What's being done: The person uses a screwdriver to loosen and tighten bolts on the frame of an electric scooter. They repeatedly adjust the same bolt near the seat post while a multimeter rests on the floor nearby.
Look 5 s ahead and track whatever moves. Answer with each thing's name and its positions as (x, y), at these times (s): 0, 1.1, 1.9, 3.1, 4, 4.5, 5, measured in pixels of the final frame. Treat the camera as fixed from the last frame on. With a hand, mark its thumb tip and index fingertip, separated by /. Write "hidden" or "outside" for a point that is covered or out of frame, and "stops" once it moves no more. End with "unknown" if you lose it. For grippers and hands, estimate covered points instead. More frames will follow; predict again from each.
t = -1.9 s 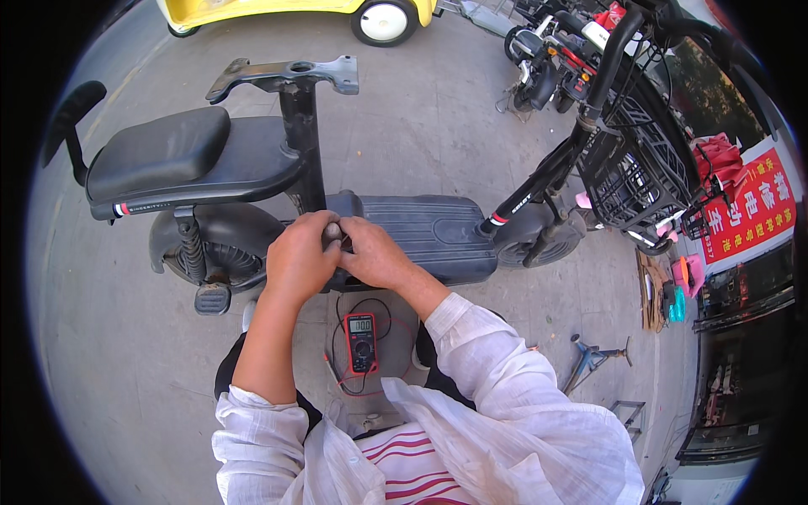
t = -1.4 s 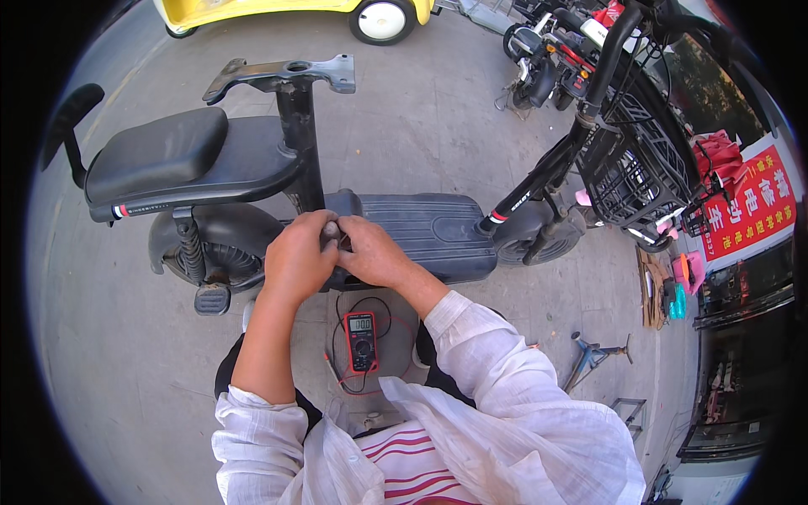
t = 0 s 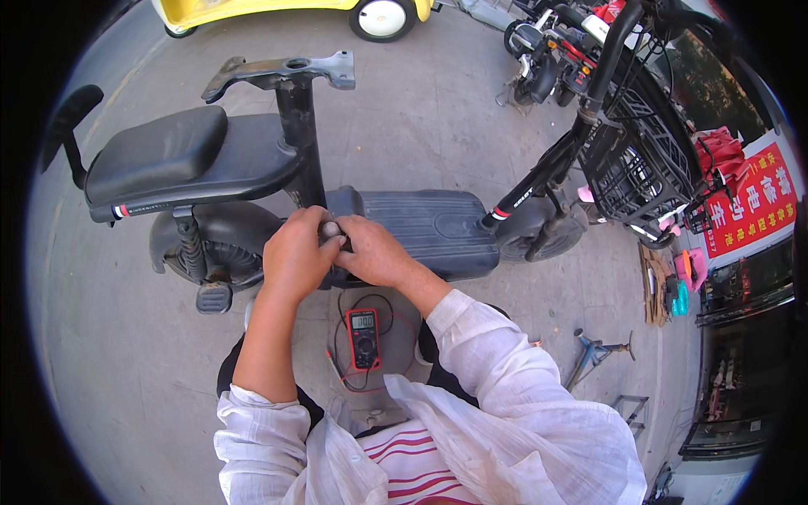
screwdriver with brown and beige handle: (331, 231) (402, 187) (360, 231) (348, 234) (350, 242) (343, 238) (343, 246)
left hand: (343, 242)/(328, 225) (294, 207)/(300, 204) (333, 263)/(339, 250) (335, 261)/(335, 248) (251, 194)/(259, 185) (270, 197)/(279, 190) (288, 201)/(293, 193)
right hand: (333, 252)/(337, 233) (438, 162)/(431, 168) (353, 241)/(362, 227) (344, 246)/(352, 228) (344, 237)/(362, 221) (338, 236)/(348, 218) (343, 246)/(342, 223)

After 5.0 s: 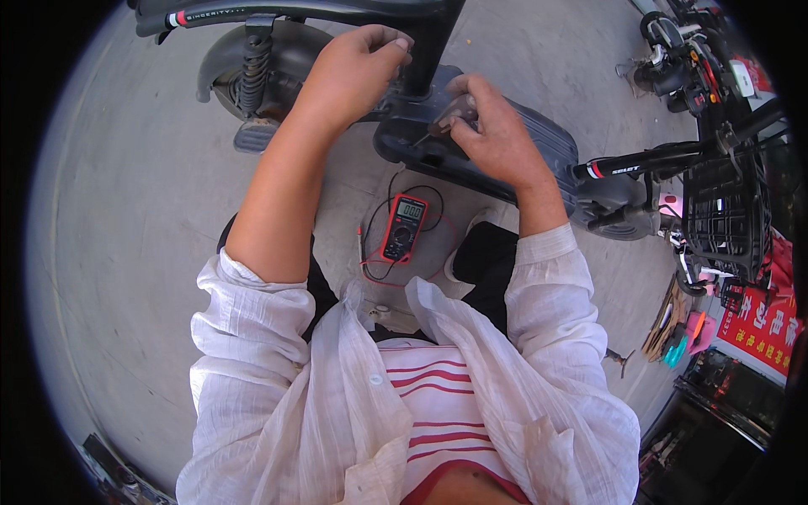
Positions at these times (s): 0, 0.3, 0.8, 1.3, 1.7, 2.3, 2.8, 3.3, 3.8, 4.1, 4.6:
right hand: (447, 119)/(455, 95) (456, 108)/(473, 93) (453, 111)/(473, 99) (442, 108)/(469, 101) (435, 109)/(469, 101) (442, 116)/(464, 99) (449, 120)/(460, 92) (446, 113)/(462, 97) (438, 111)/(458, 93) (441, 111)/(464, 93) (439, 108)/(453, 84)

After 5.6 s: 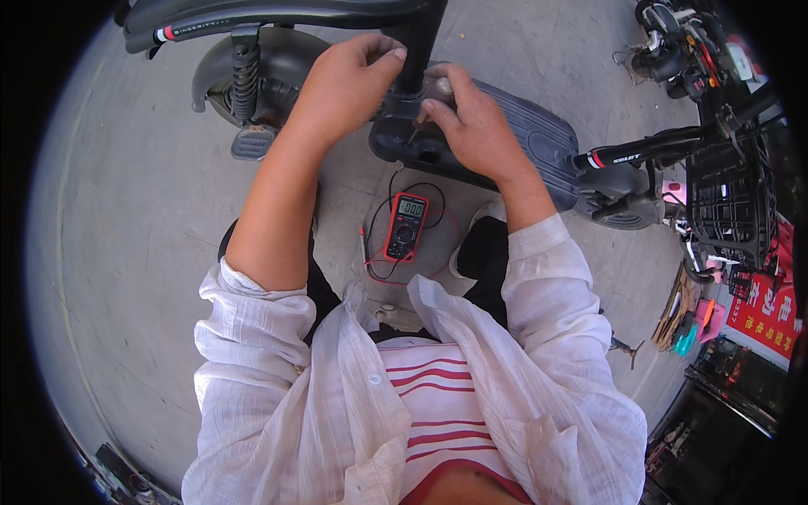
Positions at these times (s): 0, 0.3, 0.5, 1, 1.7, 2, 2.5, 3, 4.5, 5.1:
screwdriver with brown and beige handle: (431, 105) (431, 102) (431, 100) (432, 101) (433, 89) (433, 88) (431, 81) (434, 82) (434, 85) (434, 104)
left hand: (402, 55)/(395, 54) (401, 56)/(393, 54) (402, 56)/(394, 54) (408, 64)/(397, 58) (433, 97)/(442, 66) (438, 97)/(423, 75) (425, 89)/(419, 70) (430, 92)/(423, 69) (435, 96)/(421, 76) (428, 41)/(423, 25)
right hand: (421, 103)/(434, 84) (418, 97)/(445, 84) (416, 93)/(444, 83) (417, 98)/(441, 81) (428, 100)/(447, 54) (421, 109)/(441, 79) (428, 100)/(429, 81) (426, 104)/(432, 85) (421, 112)/(432, 85) (442, 102)/(439, 72)

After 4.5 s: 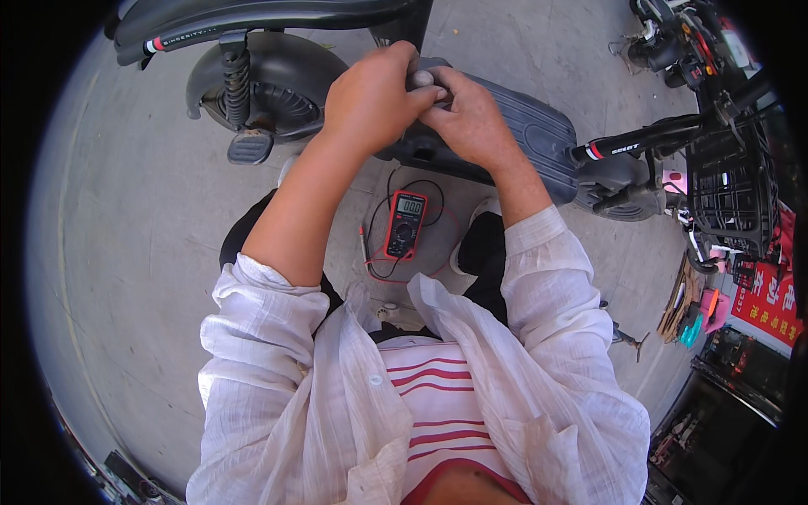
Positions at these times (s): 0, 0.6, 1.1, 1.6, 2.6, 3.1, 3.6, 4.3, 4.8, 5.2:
screwdriver with brown and beige handle: (423, 82) (424, 101) (411, 106) (419, 107) (432, 103) (427, 104) (420, 101) (461, 88) (461, 83) (455, 86)
left hand: (424, 93)/(409, 73) (412, 37)/(408, 22) outside outside/(297, 3) outside outside/(307, 1) outside/(313, 3) (401, 17)/(398, 19) (404, 22)/(399, 25) (399, 25)/(394, 29)
right hand: (411, 109)/(422, 82) (431, 98)/(427, 68) (432, 100)/(406, 87) (430, 95)/(431, 76) (432, 86)/(449, 69) (432, 85)/(448, 71) (415, 85)/(433, 73) (431, 84)/(441, 68) (439, 79)/(446, 66) (439, 87)/(452, 69)

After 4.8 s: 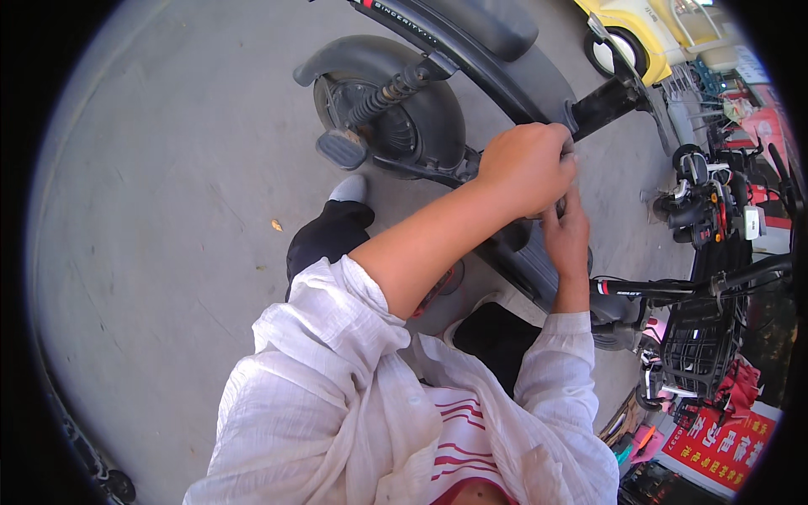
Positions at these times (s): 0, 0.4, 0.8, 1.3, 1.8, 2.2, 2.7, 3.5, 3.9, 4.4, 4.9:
screwdriver with brown and beige handle: (555, 208) (549, 207) (547, 208) (547, 208) (537, 207) (541, 206) (543, 204) (541, 205) (534, 208) stops
left hand: (569, 160)/(557, 153) (563, 158)/(552, 153) (561, 159)/(550, 154) (562, 161)/(550, 156) (562, 162)/(550, 157) (560, 164)/(549, 159) (560, 165)/(549, 160) (558, 167)/(548, 161) stops
right hand: (543, 197)/(551, 189) (538, 202)/(552, 193) (536, 204)/(549, 195) (537, 205)/(551, 200) (532, 205)/(544, 194) (534, 199)/(549, 198) (532, 204)/(547, 194) (534, 206)/(545, 200) (526, 211)/(537, 197) stops

